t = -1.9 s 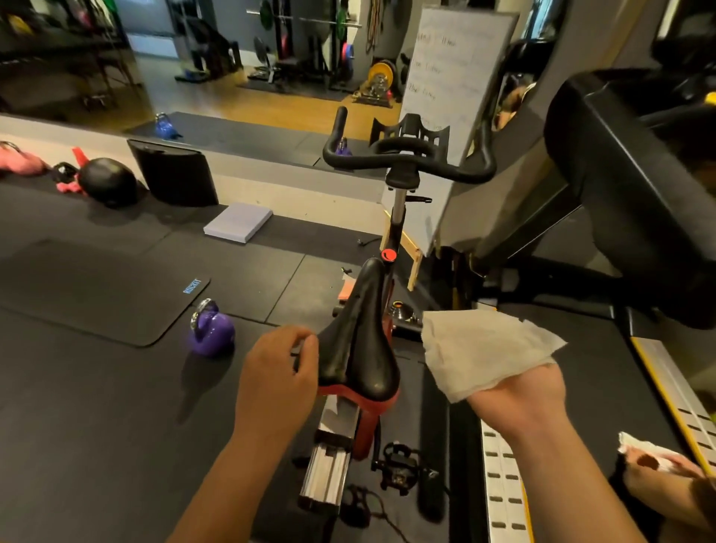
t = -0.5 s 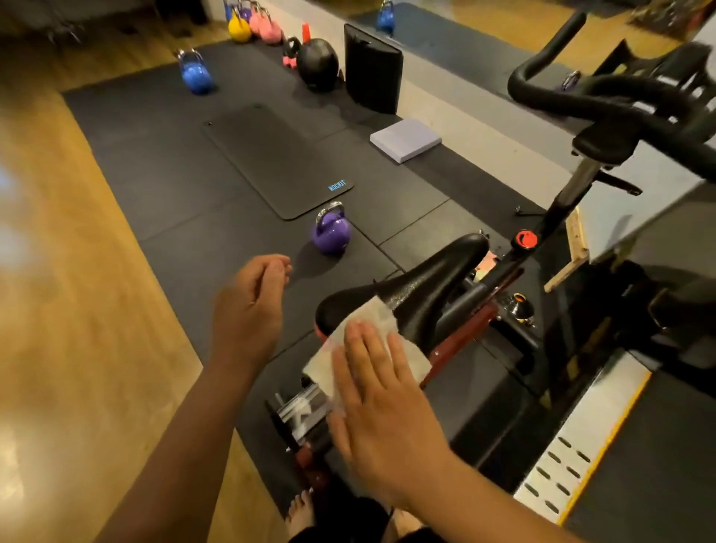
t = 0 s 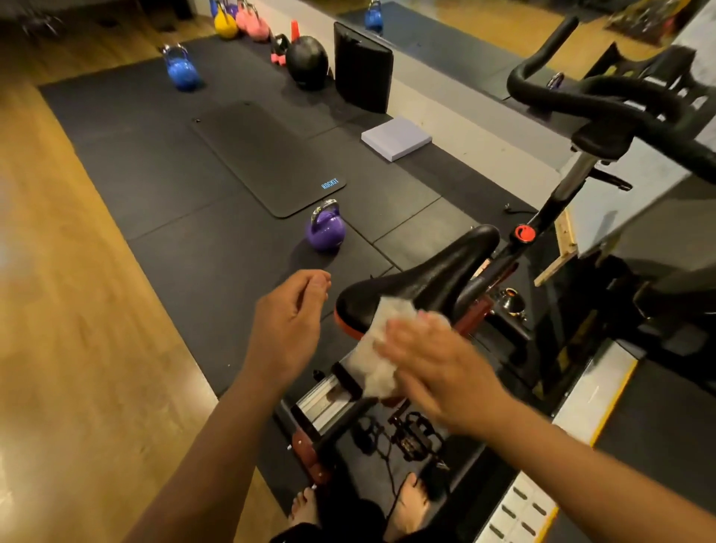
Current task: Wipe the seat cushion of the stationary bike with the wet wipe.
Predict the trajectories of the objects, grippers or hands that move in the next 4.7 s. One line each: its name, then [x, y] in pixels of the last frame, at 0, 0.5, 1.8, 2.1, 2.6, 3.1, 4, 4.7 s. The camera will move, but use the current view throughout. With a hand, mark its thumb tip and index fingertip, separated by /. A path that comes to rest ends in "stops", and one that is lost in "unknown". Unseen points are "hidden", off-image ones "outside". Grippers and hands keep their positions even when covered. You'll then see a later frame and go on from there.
white wet wipe: [383, 341] [461, 244] [432, 261] [442, 297] [402, 328] [391, 326] [400, 284] [452, 231]
left hand: [318, 277]/[337, 276] [375, 322]/[379, 291] [421, 279]/[419, 259] [410, 286]/[420, 267] [380, 252]/[402, 249] [332, 241]/[375, 252] [358, 257]/[373, 274] [353, 260]/[380, 271]
right hand: [398, 368]/[377, 339] [472, 247]/[469, 223] [430, 294]/[420, 267] [413, 341]/[415, 302] [395, 387]/[373, 353] [381, 392]/[369, 346] [378, 333]/[388, 296] [464, 238]/[461, 224]

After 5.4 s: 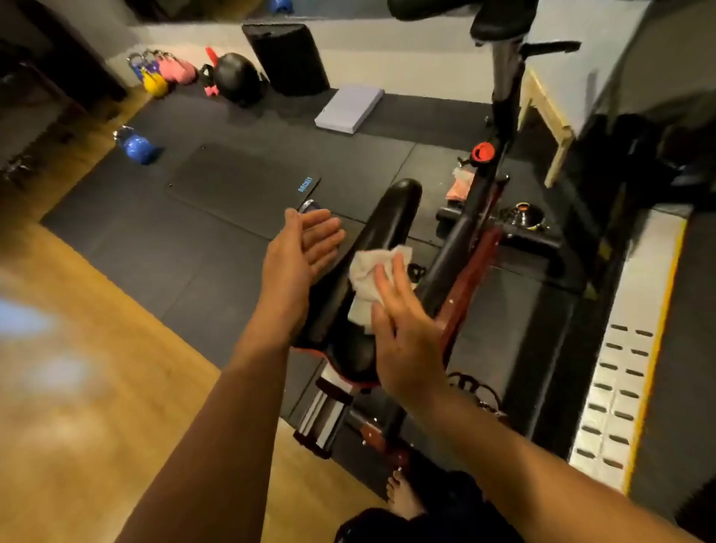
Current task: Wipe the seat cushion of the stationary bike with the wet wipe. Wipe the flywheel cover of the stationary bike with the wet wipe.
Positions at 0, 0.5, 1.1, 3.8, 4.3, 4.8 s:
white wet wipe: [371, 280] [398, 282] [501, 288] hidden hidden [491, 221]
left hand: [290, 211]/[332, 217] [335, 231]/[349, 231] [496, 214]/[507, 209] [468, 203]/[469, 215] [456, 210]/[458, 213] [463, 204]/[466, 218]
right hand: [378, 301]/[380, 264] [396, 288]/[389, 263] [499, 294]/[487, 281] unknown

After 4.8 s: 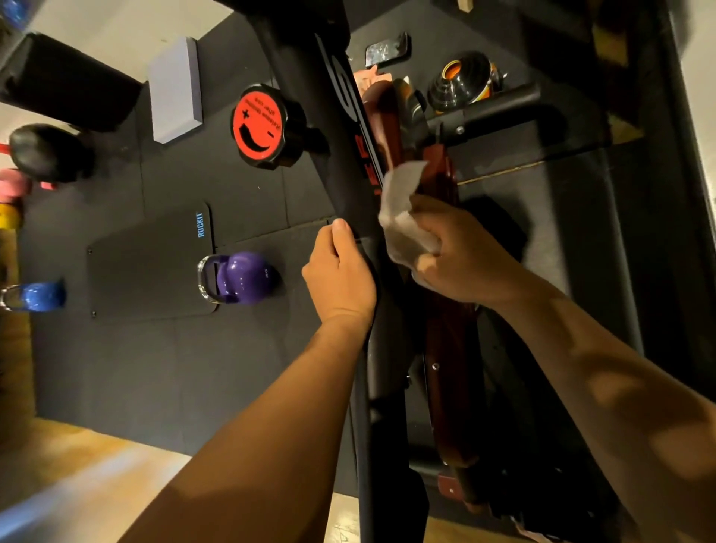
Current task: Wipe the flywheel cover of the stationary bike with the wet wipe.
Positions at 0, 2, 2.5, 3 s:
white wet wipe: [403, 215] hidden hidden [424, 286]
left hand: [331, 225]/[353, 253] [387, 233]/[354, 222] [374, 214]/[360, 223] [411, 257]/[408, 234]

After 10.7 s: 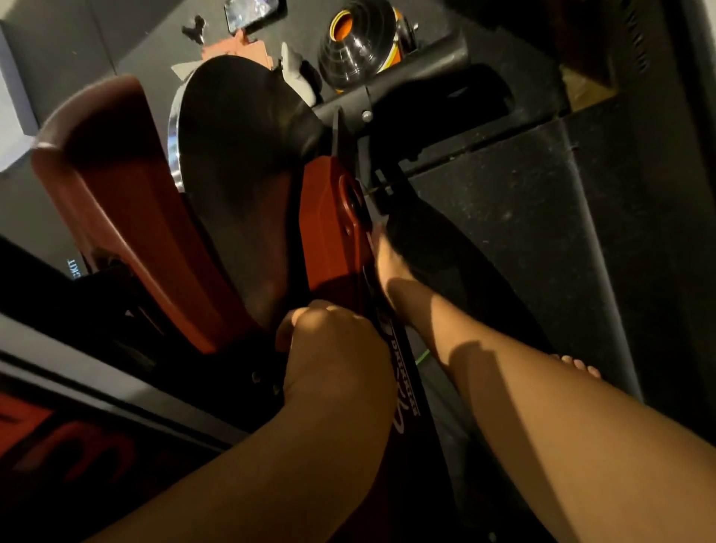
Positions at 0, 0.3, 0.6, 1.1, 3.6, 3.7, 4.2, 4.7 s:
white wet wipe: hidden hidden [352, 183] [338, 142] [418, 392] [425, 419] hidden hidden
left hand: [348, 355]/[328, 339] [379, 322]/[364, 276] [359, 234]/[331, 172] [359, 252]/[330, 190] [404, 442]/[404, 376] [396, 443]/[404, 376] unknown
right hand: [376, 226]/[378, 237] [411, 334]/[403, 333] [364, 160]/[352, 166] [328, 133]/[318, 142] [539, 393]/[539, 367] [527, 420]/[536, 392] unknown

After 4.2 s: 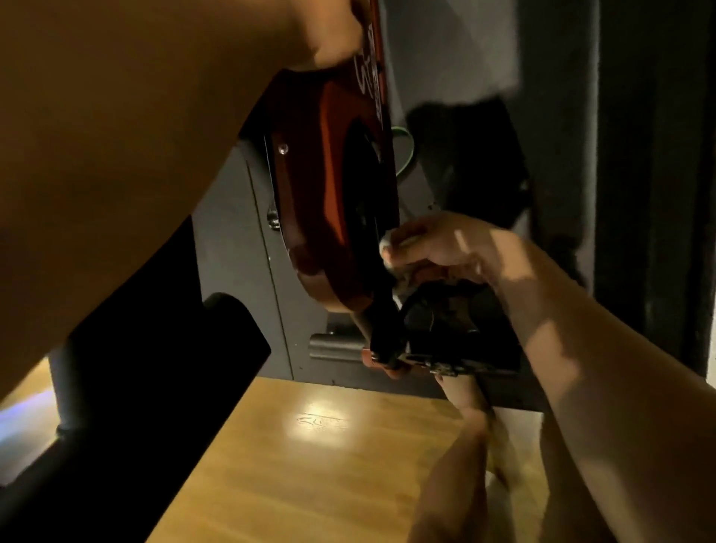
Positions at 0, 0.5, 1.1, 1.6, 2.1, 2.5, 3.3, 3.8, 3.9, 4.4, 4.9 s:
white wet wipe: hidden hidden [379, 231] [384, 302] [431, 249] [396, 272] [399, 293] [420, 278] [422, 262] [409, 268] [404, 260]
black bike pedal with toe cage: [456, 330] [456, 330] [447, 355] [451, 369] [447, 367] [450, 378] [486, 412] [489, 381] [489, 367] [476, 269] [476, 269]

